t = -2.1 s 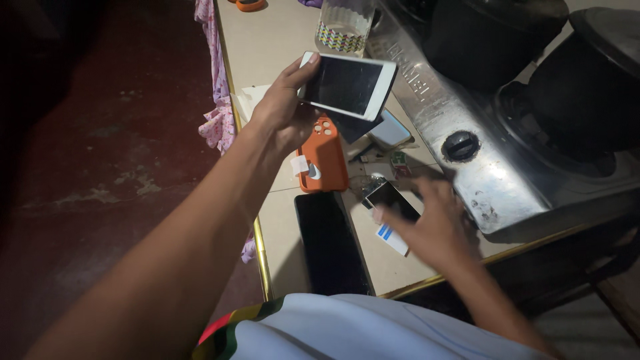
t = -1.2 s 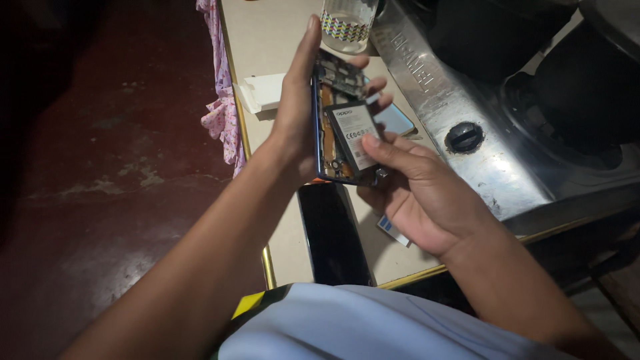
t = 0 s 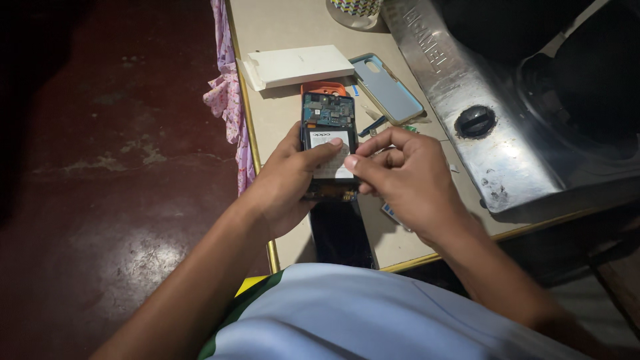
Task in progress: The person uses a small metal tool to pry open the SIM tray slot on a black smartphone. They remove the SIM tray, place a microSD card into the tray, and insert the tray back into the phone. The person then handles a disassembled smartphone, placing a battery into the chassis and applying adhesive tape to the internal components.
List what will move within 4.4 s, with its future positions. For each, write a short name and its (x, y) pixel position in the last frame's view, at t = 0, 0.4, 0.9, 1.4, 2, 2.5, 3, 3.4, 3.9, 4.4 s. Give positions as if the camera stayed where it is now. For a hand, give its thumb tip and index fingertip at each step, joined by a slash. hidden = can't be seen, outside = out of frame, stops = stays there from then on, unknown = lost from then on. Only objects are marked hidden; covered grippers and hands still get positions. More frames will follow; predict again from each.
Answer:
white smartphone with open back: (330, 146) (276, 132) (289, 144) (291, 146) (290, 146) (307, 158) (320, 170) (314, 167) stops
white-labelled OPPO battery: (331, 154) (277, 138) (288, 150) (292, 152) (291, 152) (306, 164) (316, 177) (311, 172) stops
small phone circuit board with screen: (393, 171) (393, 171) (426, 171) (419, 170) stops
left hand: (336, 142)/(337, 127) (279, 123)/(283, 111) (288, 134)/(300, 127) (293, 137)/(301, 128) (291, 138)/(300, 127) (306, 148)/(316, 135) (311, 147)/(321, 147) (288, 127)/(325, 149) (284, 123)/(326, 148) (278, 123)/(323, 146)
right hand: (349, 161)/(356, 156) (389, 179)/(412, 154) (434, 163)/(440, 158) (425, 170)/(433, 154) (375, 190)/(377, 184) (386, 158)/(385, 159) (341, 170)/(335, 163) (334, 187)/(327, 175) (323, 186)/(311, 166) (325, 213)/(308, 189)

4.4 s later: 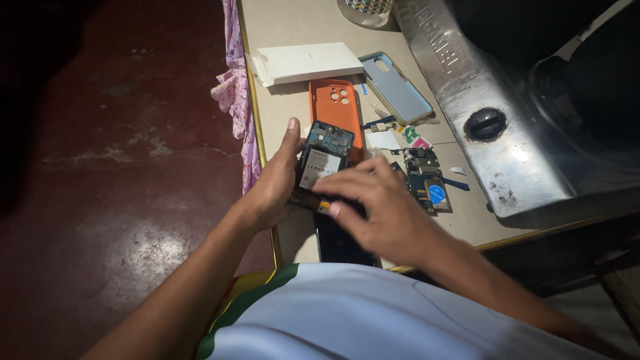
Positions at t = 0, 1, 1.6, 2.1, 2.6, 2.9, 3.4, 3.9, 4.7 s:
white smartphone with open back: (322, 167) (324, 167) (329, 168) (311, 157) (261, 153) (287, 144) (330, 178) (330, 180) (331, 207)
white-labelled OPPO battery: (319, 171) (320, 171) (322, 172) (308, 162) (262, 159) (288, 150) hidden hidden hidden
white sheet of blue stickers: (405, 218) (405, 218) (405, 218) (405, 218) (405, 218) (398, 220) (408, 211) (388, 187) (377, 167)
left hand: (289, 122)/(333, 147) (296, 123)/(336, 154) (315, 135)/(333, 146) (312, 149)/(315, 137) (246, 127)/(270, 131) (272, 109)/(310, 126) (319, 175)/(305, 135) (340, 164)/(318, 146) (359, 151)/(361, 160)
right hand: (334, 214)/(318, 189) (331, 212)/(323, 176) (333, 224)/(320, 196) (422, 169)/(420, 157) (414, 182)/(416, 168) (397, 224)/(399, 190) (400, 207)/(400, 203) (390, 181)/(389, 174) (390, 156)/(384, 160)

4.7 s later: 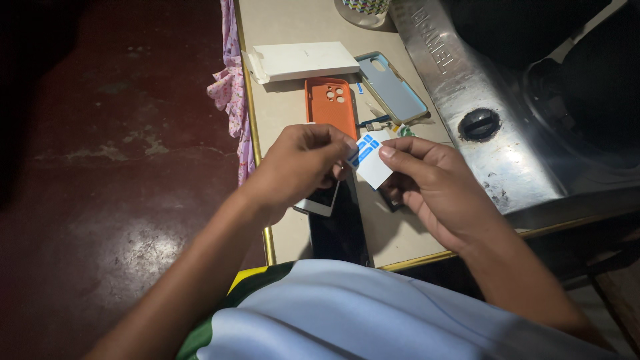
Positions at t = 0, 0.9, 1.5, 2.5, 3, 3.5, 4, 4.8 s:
white sheet of blue stickers: (371, 161) (367, 175) (368, 175) (368, 174) (373, 168) (371, 164) (376, 184) (376, 184)
left hand: (353, 146)/(356, 155) (362, 154)/(356, 150) (359, 155)/(355, 150) (365, 156)/(358, 150) (362, 152)/(360, 147) (352, 144)/(345, 145) (363, 136)/(351, 143) (372, 148)/(354, 151)
right hand: (384, 151)/(378, 155) (371, 162)/(365, 155) (371, 161)/(364, 155) (372, 158)/(365, 156) (375, 155)/(370, 153) (380, 154)/(376, 150) (390, 141)/(375, 143) (394, 153)/(383, 150)

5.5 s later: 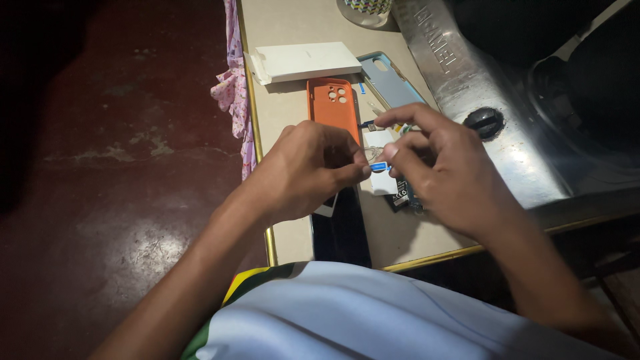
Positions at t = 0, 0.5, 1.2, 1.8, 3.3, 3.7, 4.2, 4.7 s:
white smartphone with open back: (326, 200) (326, 200) (322, 173) stops
small blue adhesive strip: (378, 167) (357, 169) (341, 154) (341, 154) (339, 146) (336, 132) (336, 133) (340, 146)
left hand: (368, 169)/(358, 175) (351, 173)/(342, 170) (331, 145)/(302, 140) (336, 156)/(303, 134) (324, 150)/(307, 129) stops
right hand: (391, 153)/(382, 131) (357, 173)/(358, 180) (346, 145)/(346, 159) (348, 141)/(348, 159) (345, 149)/(361, 164) (338, 124)/(349, 144) (339, 129)/(349, 148) (345, 150)/(361, 170)

